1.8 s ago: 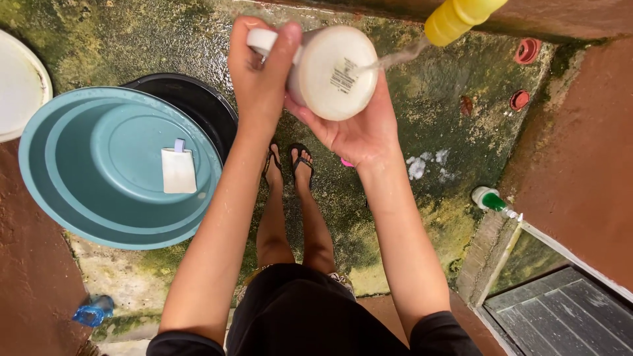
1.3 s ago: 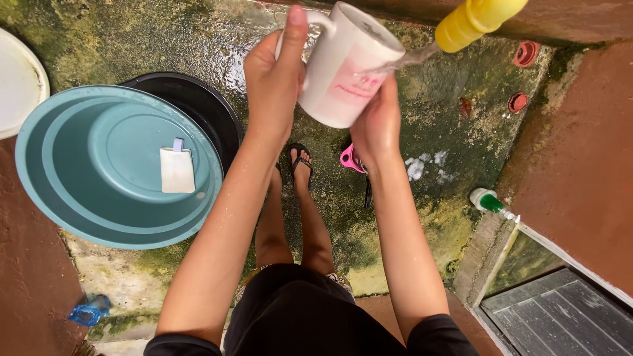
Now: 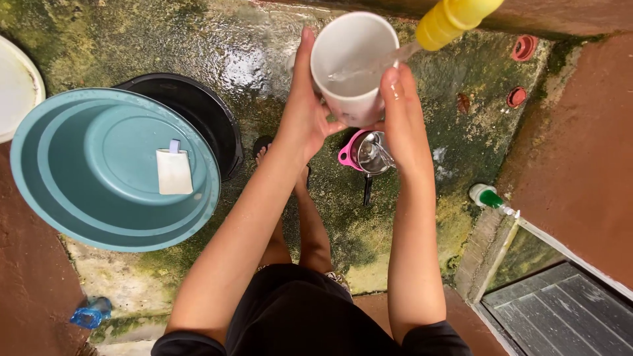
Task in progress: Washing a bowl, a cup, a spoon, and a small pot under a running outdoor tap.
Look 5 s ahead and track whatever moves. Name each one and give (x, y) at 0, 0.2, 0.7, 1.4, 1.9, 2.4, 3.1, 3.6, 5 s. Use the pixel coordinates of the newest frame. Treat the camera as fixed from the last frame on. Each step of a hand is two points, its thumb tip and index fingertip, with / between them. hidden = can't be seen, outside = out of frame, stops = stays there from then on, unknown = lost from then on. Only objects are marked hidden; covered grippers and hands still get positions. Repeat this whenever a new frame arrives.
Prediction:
white mug with pink print: (354, 67) (341, 91) (301, 72) (326, 86) (317, 100) (336, 87) (356, 83) (346, 78) (333, 65)
left hand: (299, 36)/(324, 48) (292, 68)/(308, 76) (310, 90)/(252, 80) (299, 104)/(302, 127) (305, 117)/(314, 137) (297, 112)/(309, 124) (307, 70)/(311, 61) (301, 64)/(298, 49) (295, 67)/(321, 54)
right hand: (393, 73)/(382, 60) (379, 87)/(362, 88) (343, 67)/(325, 62) (375, 55)/(365, 35) (334, 47)/(321, 46) (309, 132)/(374, 50) (319, 108)/(359, 63) (316, 113)/(355, 59) (393, 46)/(379, 25)

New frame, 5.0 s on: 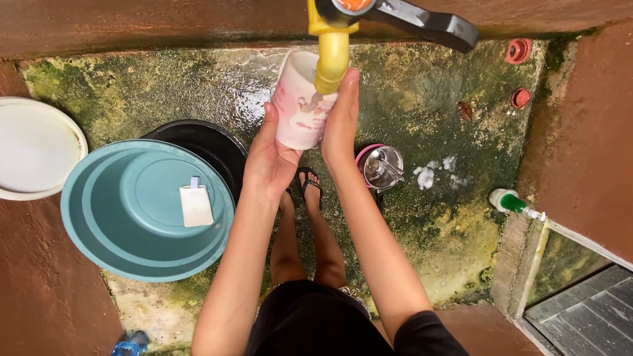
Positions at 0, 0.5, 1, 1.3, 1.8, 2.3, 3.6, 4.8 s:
white mug with pink print: (301, 102) (284, 102) (282, 113) (295, 91) (311, 118) (305, 122) outside outside
left hand: (267, 107)/(290, 94) (283, 126)/(280, 108) (312, 145)/(303, 142) (313, 148)/(314, 147) (324, 164)/(320, 147) (283, 123)/(308, 117) outside outside
right hand: (348, 81)/(339, 64) (331, 97)/(318, 90) (337, 89)/(326, 77) (391, 122)/(373, 119) (383, 101)/(381, 92) (338, 119)/(325, 109) outside outside

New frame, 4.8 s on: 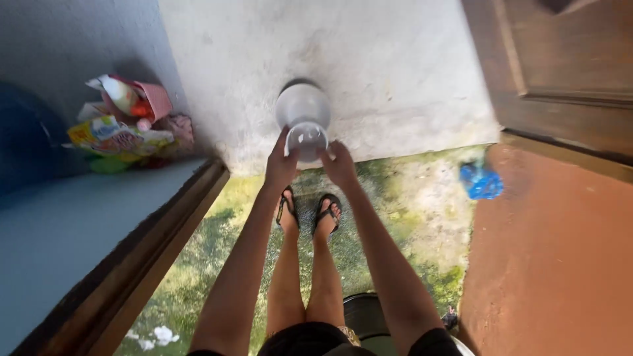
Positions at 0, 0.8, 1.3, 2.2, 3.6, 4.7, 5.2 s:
white mug with pink print: (307, 142) (277, 140) (280, 121) (280, 121) hidden hidden hidden
left hand: (300, 148)/(289, 126) (275, 134)/(270, 117) (275, 127)/(272, 123) outside outside outside outside
right hand: (321, 148)/(326, 148) (294, 137)/(297, 139) (329, 122)/(317, 117) outside outside outside outside

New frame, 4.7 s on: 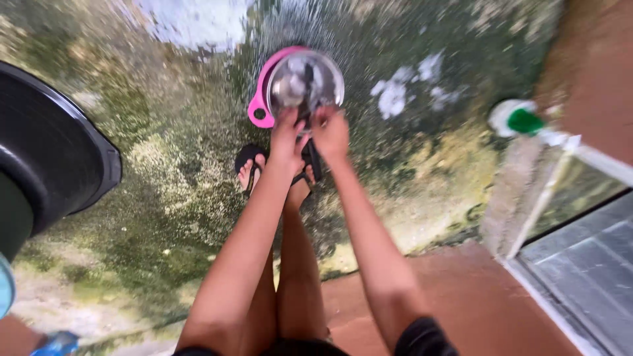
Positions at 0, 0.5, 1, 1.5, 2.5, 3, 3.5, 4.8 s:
metal spoon: (309, 94) (75, 253) outside hidden hidden hidden hidden hidden
left hand: (293, 114)/(295, 110) outside/(56, 168) unknown
right hand: (316, 117)/(316, 117) (99, 286)/(99, 281) unknown

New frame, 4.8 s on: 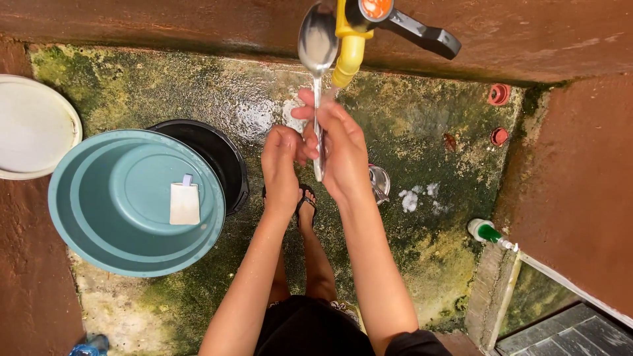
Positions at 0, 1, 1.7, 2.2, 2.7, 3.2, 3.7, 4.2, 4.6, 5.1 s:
metal spoon: (318, 84) (321, 131) (324, 113) (325, 66) (314, 100) (314, 138) (314, 142) (297, 96) (316, 93) (305, 121)
left hand: (295, 135)/(302, 141) (320, 98)/(315, 117) (295, 91)/(322, 89) (287, 104)/(308, 88) (322, 112)/(311, 78) (310, 107)/(330, 122) (313, 136)/(327, 136) (296, 80)/(306, 94) (311, 98)/(335, 123) (292, 130)/(317, 122)
right hand: (323, 109)/(305, 94) (326, 158)/(312, 165) (331, 92)/(316, 78) (332, 70)/(305, 91) (321, 134)/(307, 135) (320, 166)/(311, 160) (327, 163)/(317, 170) (313, 64)/(300, 52) (379, 113)/(366, 105) (428, 31)/(408, 25)

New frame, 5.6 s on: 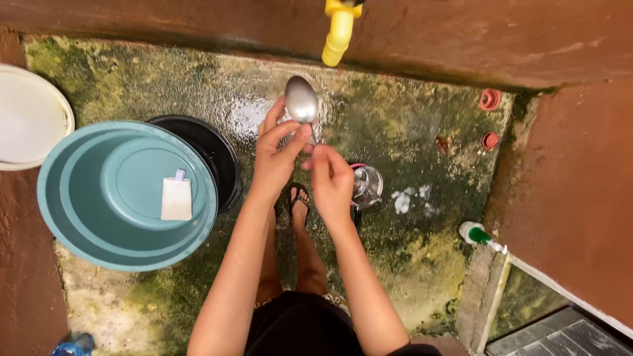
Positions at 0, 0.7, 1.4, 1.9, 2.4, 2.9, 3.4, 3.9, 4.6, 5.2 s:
metal spoon: (305, 121) (305, 131) outside outside outside outside outside outside hidden hidden
left hand: (304, 128)/(308, 122) (275, 140)/(284, 129) (181, 318)/(184, 301) outside outside outside outside outside outside/(513, 347) (537, 163)/(548, 157)
right hand: (321, 146)/(309, 149) (310, 141)/(300, 152) (189, 313)/(183, 315) outside outside outside outside outside outside/(607, 319) (587, 184)/(560, 169)

